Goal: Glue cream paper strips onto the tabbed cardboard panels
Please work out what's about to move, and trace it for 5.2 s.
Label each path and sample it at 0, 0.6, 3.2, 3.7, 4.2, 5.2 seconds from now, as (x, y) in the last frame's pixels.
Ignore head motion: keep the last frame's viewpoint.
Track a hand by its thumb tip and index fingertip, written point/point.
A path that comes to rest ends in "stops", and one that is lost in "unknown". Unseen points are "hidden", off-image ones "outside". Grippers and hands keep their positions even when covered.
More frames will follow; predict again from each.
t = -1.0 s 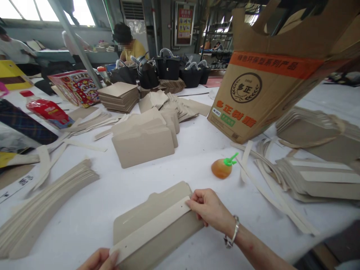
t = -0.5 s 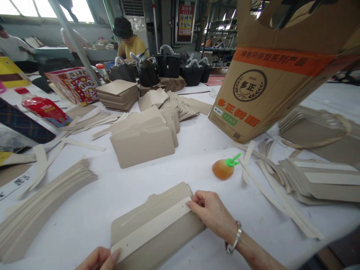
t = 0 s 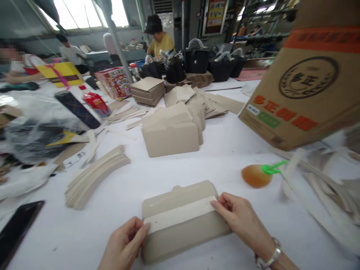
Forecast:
narrow cream paper strip: hidden hidden hidden hidden (175, 204) (173, 194)

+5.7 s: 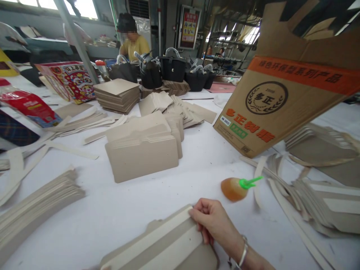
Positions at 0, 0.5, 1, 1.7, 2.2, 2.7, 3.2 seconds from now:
tabbed cardboard panel: (143, 158) (143, 158) (143, 158) (143, 158) (146, 159) (145, 163) (146, 186)
right hand: (189, 210)/(196, 218) (188, 210)/(198, 222) (189, 210)/(192, 209) (185, 182)/(183, 178) (173, 165)/(175, 152) (174, 169)/(175, 156) (184, 161)/(184, 161)

